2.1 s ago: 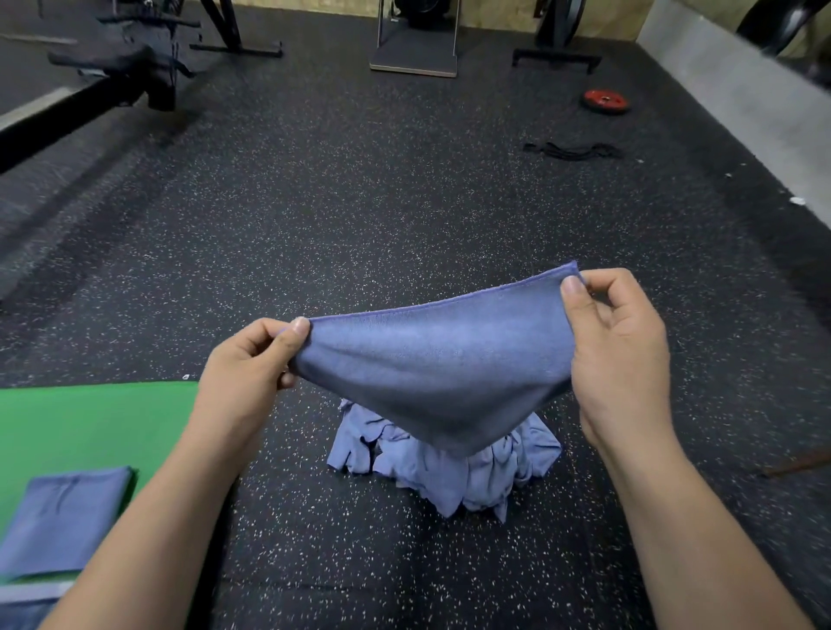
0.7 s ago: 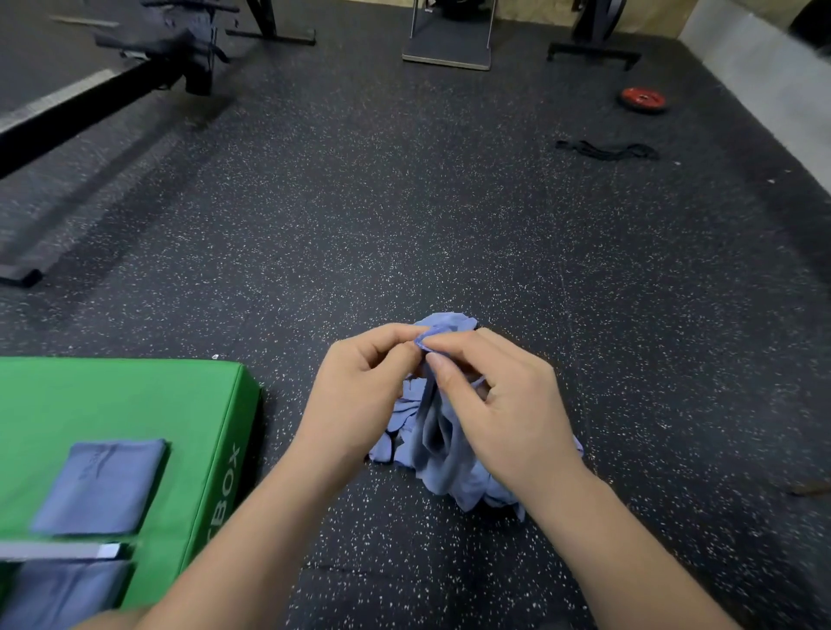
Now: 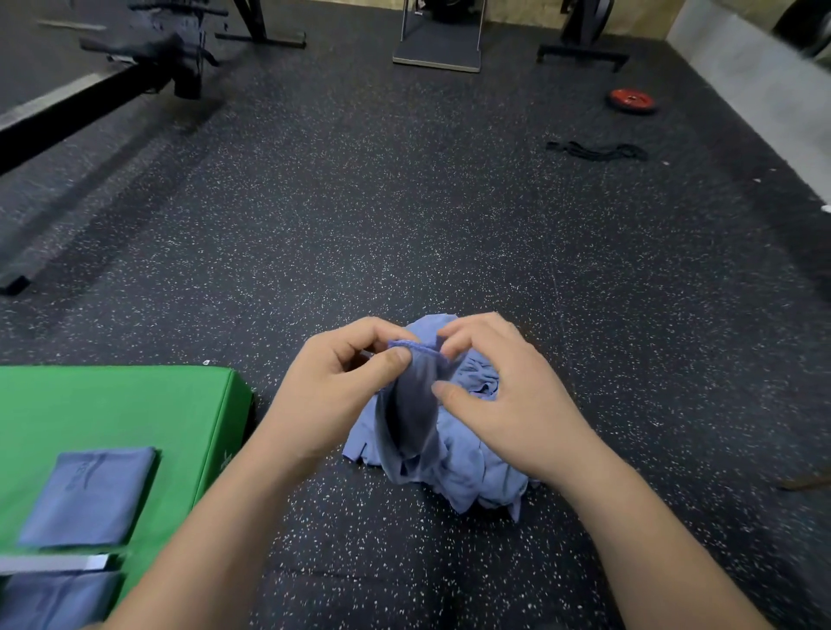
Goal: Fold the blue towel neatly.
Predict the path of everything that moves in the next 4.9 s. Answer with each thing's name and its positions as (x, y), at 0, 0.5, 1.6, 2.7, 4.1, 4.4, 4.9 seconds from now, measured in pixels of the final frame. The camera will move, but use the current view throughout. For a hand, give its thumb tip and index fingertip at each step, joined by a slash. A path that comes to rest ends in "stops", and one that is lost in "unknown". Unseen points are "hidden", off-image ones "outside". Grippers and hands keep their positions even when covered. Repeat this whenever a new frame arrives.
blue towel: (410, 409) (428, 375) (439, 428) (495, 391) (450, 414) (448, 400) (447, 441)
left hand: (403, 354)/(418, 349) (372, 329)/(374, 330) (431, 394)/(419, 387) (429, 412)/(423, 427) (429, 426)/(389, 443) (415, 421)/(379, 432) (412, 390)/(381, 415)
right hand: (439, 391)/(444, 367) (490, 339)/(501, 342) (451, 347)/(449, 359) (546, 282)/(544, 293) (485, 353)/(509, 372) (500, 347)/(523, 371) (429, 392)/(467, 413)

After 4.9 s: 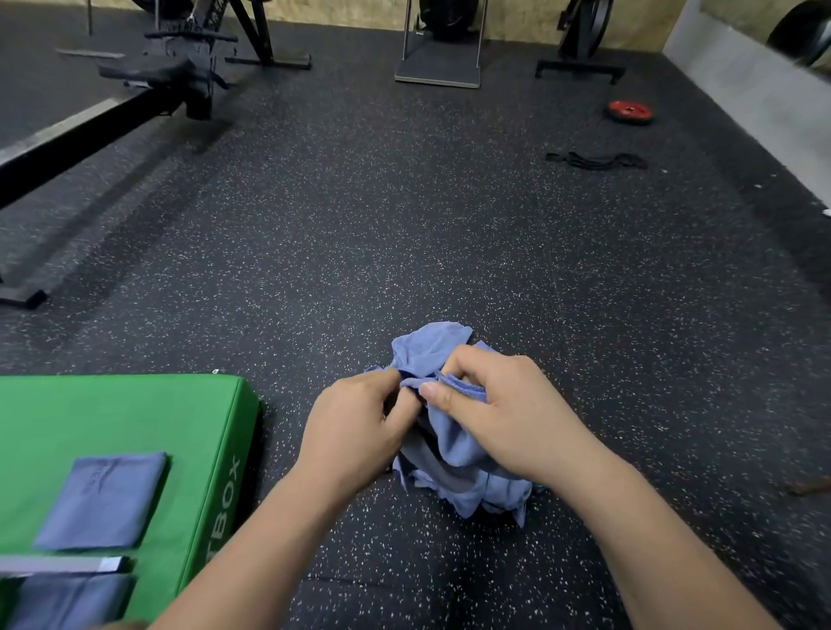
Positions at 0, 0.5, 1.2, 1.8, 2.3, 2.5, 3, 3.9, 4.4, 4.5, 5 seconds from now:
blue towel: (445, 435) (443, 444) (477, 385) (470, 440) (490, 487) (493, 507) (467, 438) (463, 398) (447, 477) (436, 481) (444, 464)
left hand: (412, 387)/(383, 412) (405, 385)/(392, 411) (393, 413)/(382, 436) (430, 420)/(412, 443) (447, 443)/(429, 463) (446, 445)/(430, 464) (403, 428)/(374, 447) (386, 415)/(368, 426) (408, 412)/(409, 421) (403, 410)/(410, 415) (388, 414)/(428, 381)
right hand: (427, 388)/(463, 407) (418, 394)/(451, 413) (524, 312)/(546, 343) (448, 423)/(458, 359) (464, 446)/(452, 432) (464, 452)/(448, 449) (482, 408)/(497, 414) (529, 372)/(546, 377) (436, 437)/(433, 396) (426, 438)/(430, 399) (426, 403)/(459, 406)

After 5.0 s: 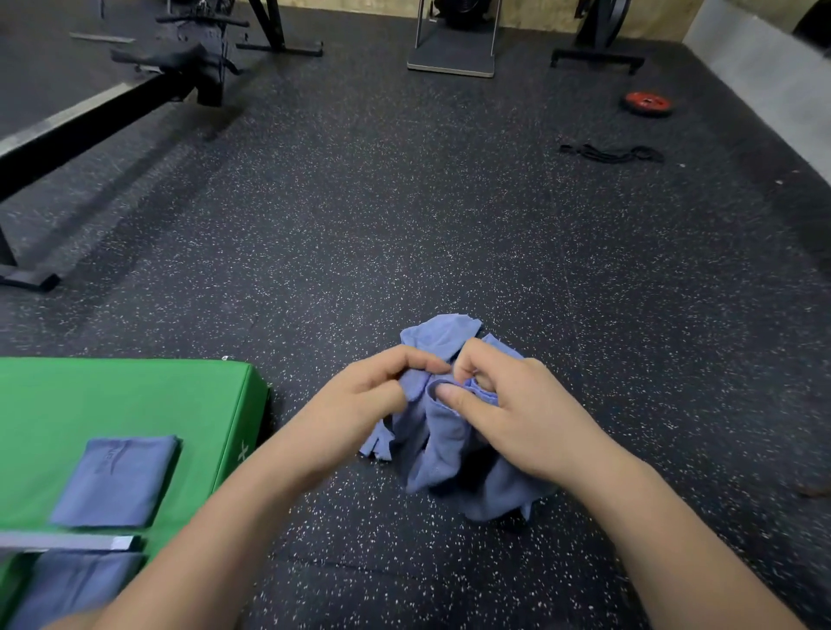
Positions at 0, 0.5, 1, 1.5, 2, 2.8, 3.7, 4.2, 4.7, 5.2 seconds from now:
blue towel: (457, 455) (451, 452) (461, 446) (465, 452) (471, 438) (460, 458) (450, 444) (469, 439) (483, 397) (477, 397)
left hand: (402, 403)/(442, 371) (417, 363)/(420, 368) (412, 377)/(426, 376) (429, 379)/(425, 379) (431, 382)/(415, 375) (442, 392)/(427, 383) (424, 374)/(421, 375) (425, 393)/(412, 375) (416, 374)/(411, 363) (379, 369)/(383, 347)
right hand: (440, 393)/(473, 397) (438, 401)/(463, 405) (449, 367)/(482, 393) (445, 369)/(470, 394) (457, 372)/(486, 392) (447, 386)/(461, 400) (442, 367)/(457, 394) (459, 356)/(462, 375) (496, 326)/(493, 346) (505, 324)/(505, 344)

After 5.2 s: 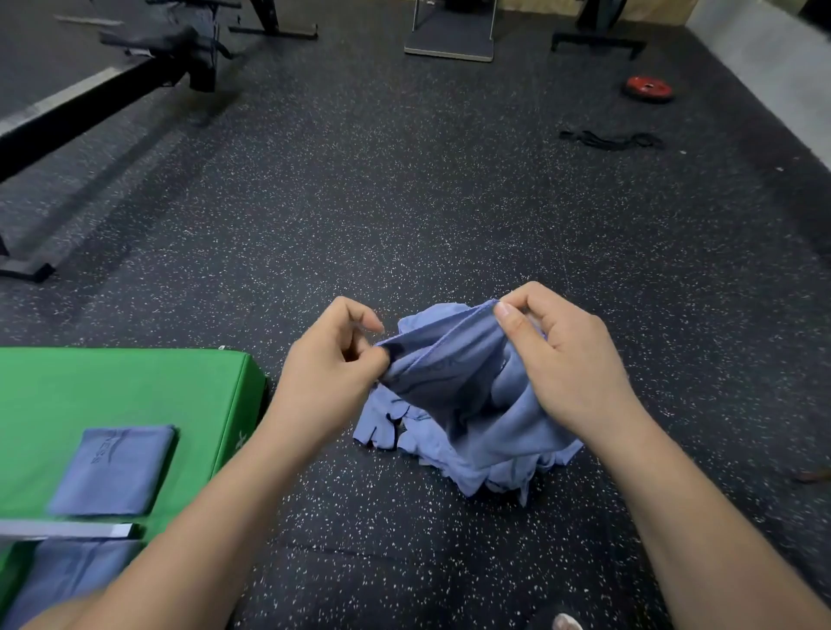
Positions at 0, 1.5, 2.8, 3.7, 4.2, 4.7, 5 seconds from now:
blue towel: (474, 383) (439, 423) (426, 425) (407, 421) (448, 403) (476, 350) (453, 334)
left hand: (375, 355)/(378, 333) (427, 371)/(417, 396) (421, 392)/(438, 367) (435, 392)/(421, 379) (439, 431)/(441, 405) (388, 380)/(367, 384) (329, 303)/(335, 314)
right hand: (502, 309)/(502, 329) (459, 362)/(441, 340) (453, 378)/(460, 375) (420, 412)/(421, 386) (451, 355)/(456, 364) (571, 276)/(571, 292) (577, 269)/(574, 287)

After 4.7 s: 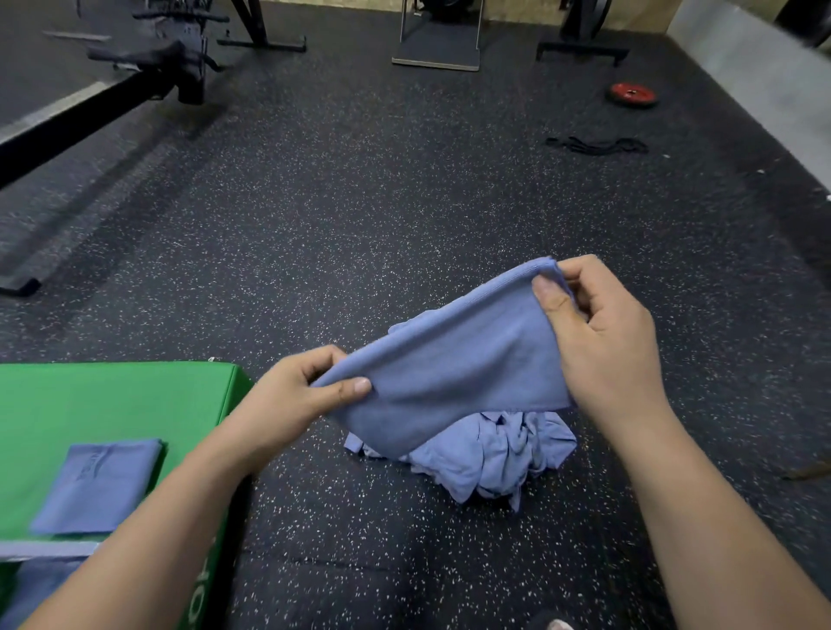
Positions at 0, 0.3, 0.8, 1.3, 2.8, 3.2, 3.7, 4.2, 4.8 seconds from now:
blue towel: (454, 357) (433, 342) (407, 389) (407, 409) (418, 360) (455, 344) (462, 343) (420, 366) (327, 417)
left hand: (369, 389)/(349, 394) (309, 313)/(316, 325) (355, 335)/(345, 362) (373, 339)/(382, 377) (382, 380)/(388, 351) (413, 386)/(399, 400) (404, 410)/(388, 413) (364, 351)/(411, 373) (271, 417)/(261, 412)
right hand: (544, 283)/(545, 298) (549, 276)/(548, 294) (441, 330)/(453, 339) (394, 374)/(393, 354) (456, 303)/(469, 331) (485, 288)/(495, 318) (501, 285)/(509, 314) (431, 298)/(436, 315) (341, 385)/(347, 378)

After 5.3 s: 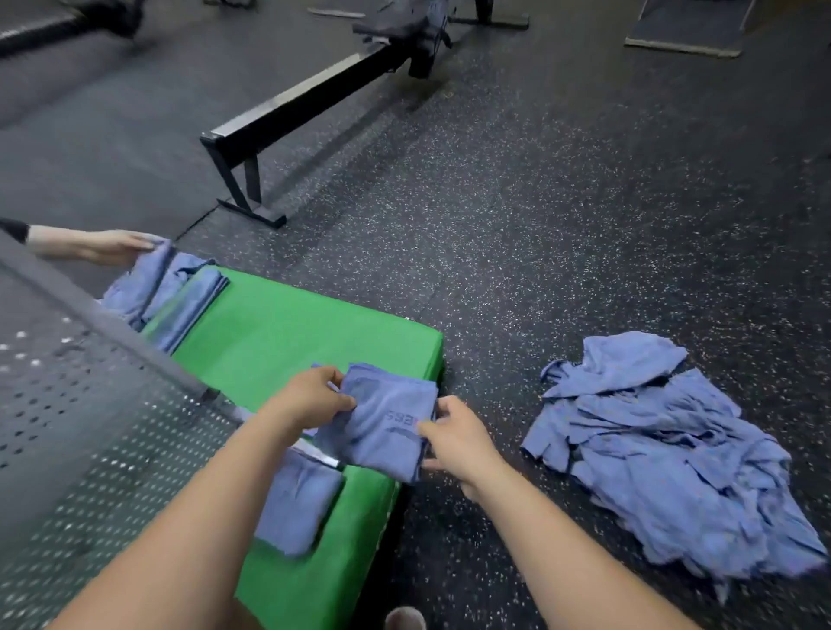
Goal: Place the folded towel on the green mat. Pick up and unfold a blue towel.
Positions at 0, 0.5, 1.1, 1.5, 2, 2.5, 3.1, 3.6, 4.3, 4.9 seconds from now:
blue towel: (383, 422) (330, 411) stops
blue towel: (662, 500) (662, 500) (662, 500) (647, 496) (661, 496) (720, 451) (757, 487) (741, 516) (767, 401) (794, 439)
left hand: (347, 407)/(343, 399) (320, 381)/(315, 368) (513, 417)/(514, 408) (605, 443)/(607, 432) (647, 446)/(649, 433) (824, 487)/(768, 441) outside (818, 402)/outside (696, 255)/(695, 267) (710, 296)/(723, 291)
right hand: (422, 425)/(424, 418) (376, 430)/(382, 413) (596, 468)/(590, 472) (685, 528)/(702, 527) (698, 490)/(708, 490) (783, 392)/(789, 381) outside outside outside outside

